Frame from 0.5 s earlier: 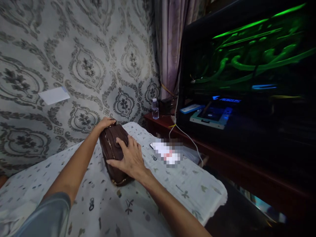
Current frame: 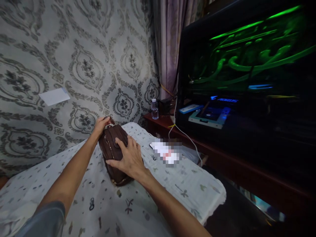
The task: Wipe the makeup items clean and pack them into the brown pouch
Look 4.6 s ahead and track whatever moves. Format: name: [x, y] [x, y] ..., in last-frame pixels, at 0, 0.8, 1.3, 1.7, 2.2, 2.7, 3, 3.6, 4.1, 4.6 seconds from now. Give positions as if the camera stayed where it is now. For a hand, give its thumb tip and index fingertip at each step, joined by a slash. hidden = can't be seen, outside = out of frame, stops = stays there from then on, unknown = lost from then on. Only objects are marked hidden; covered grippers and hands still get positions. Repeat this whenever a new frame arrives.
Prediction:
right hand: [106, 163]/[116, 139] [106, 163]/[117, 139] [108, 161]/[116, 139] [108, 161]/[117, 139] [108, 163]/[117, 139] [112, 162]/[116, 145] [116, 158]/[117, 143] [112, 162]/[117, 145] [115, 158]/[120, 142] [113, 163]/[117, 150]

